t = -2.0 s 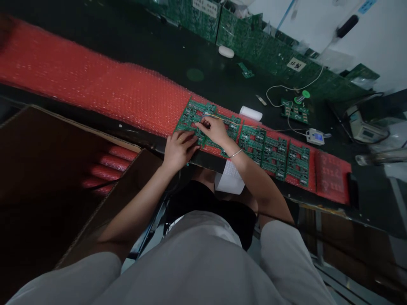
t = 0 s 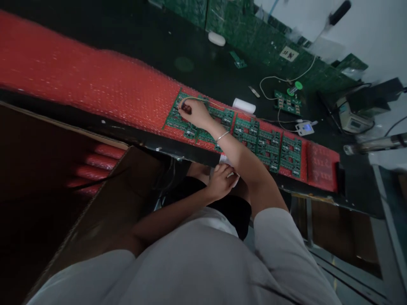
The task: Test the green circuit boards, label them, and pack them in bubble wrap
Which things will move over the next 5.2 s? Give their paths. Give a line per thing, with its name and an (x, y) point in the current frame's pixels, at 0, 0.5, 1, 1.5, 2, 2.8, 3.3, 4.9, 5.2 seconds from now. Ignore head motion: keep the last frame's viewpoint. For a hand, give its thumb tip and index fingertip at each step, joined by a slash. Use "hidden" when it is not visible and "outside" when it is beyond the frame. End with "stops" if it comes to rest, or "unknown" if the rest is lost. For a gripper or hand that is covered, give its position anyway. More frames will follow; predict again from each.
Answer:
red bubble wrap bundle: (322, 167) (322, 167) (322, 167) (322, 167) (322, 167) (327, 162) (334, 161) (300, 148) (300, 142)
test probe with white wire: (181, 103) (200, 108) (200, 107) (206, 99) (237, 63) (243, 66) stops
left hand: (235, 176)/(236, 177) (176, 102)/(175, 103) (178, 103)/(177, 105) (186, 109)/(181, 107) (214, 113)/(201, 98) (307, 172)/(306, 162) (292, 166)/(294, 149) (267, 153)/(268, 138) (269, 154)/(269, 139)
right hand: (177, 109)/(177, 111) (197, 109)/(195, 109) (196, 109)/(195, 109) (200, 98)/(200, 97) (250, 84)/(254, 88) (324, 164)/(331, 151) (325, 159)/(330, 142) (295, 144)/(300, 128) (289, 137)/(291, 127)

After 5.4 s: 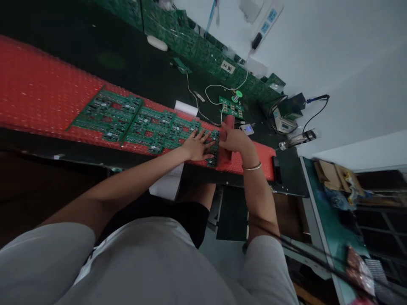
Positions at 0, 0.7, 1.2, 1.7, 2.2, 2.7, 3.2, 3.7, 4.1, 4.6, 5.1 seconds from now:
red bubble wrap bundle: (226, 141) (208, 142) (220, 146) (224, 147) (218, 145) (213, 143) (195, 136) (191, 141) (190, 141) (192, 140) (192, 136)
left hand: (212, 155)/(214, 141) (193, 151)/(195, 137) (200, 156)/(202, 142) unknown
right hand: (219, 141)/(221, 124) (203, 139)/(217, 127) (224, 141)/(237, 126) (229, 143)/(233, 128) (226, 137)/(228, 126) (221, 134)/(224, 122) (186, 133)/(193, 110) (190, 133)/(206, 123) (199, 135)/(207, 131) (197, 135)/(208, 118) (195, 131)/(197, 116)

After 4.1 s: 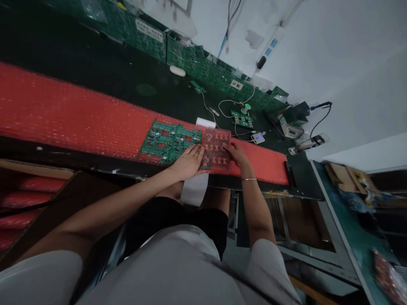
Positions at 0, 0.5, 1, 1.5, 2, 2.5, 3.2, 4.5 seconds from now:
red bubble wrap bundle: (216, 151) (218, 149) (218, 146) (214, 144) (191, 139) (187, 148) hidden (152, 146)
left hand: (205, 170)/(204, 148) (190, 152)/(187, 135) (189, 154)/(185, 136) (194, 155)/(189, 138) (159, 141)/(160, 130) (179, 174)/(174, 144) (160, 152)/(154, 135) (140, 153)/(131, 141)
right hand: (221, 145)/(226, 141) (221, 145)/(227, 130) (218, 142)/(218, 128) (207, 140)/(209, 131) (172, 142)/(181, 122) (193, 139)/(195, 139) unknown

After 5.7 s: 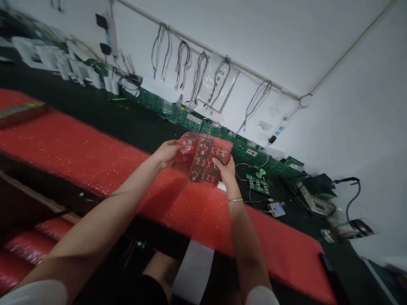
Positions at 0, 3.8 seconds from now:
red bubble wrap bundle: (205, 158) outside
left hand: (189, 145)/(187, 144) outside
right hand: (212, 159)/(221, 155) outside

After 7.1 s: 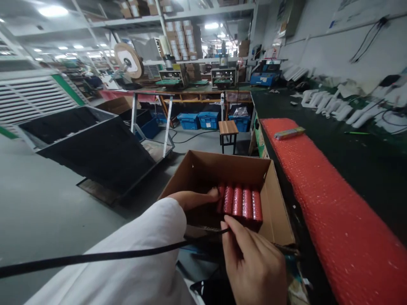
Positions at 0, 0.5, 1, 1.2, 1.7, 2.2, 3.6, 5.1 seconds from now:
right hand: (231, 227)/(225, 218) outside/(172, 288) unknown

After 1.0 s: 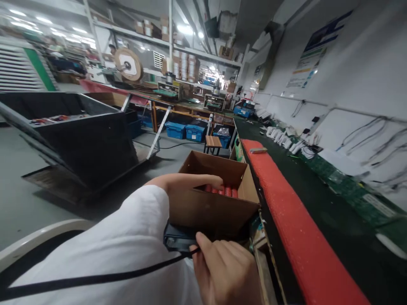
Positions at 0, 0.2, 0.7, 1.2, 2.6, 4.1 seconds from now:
left hand: (226, 189)/(224, 188) (245, 199)/(242, 199) (283, 240)/(283, 242) (357, 274)/(354, 273) outside outside
right hand: (196, 252)/(193, 238) (210, 277)/(212, 245) outside/(302, 298) unknown

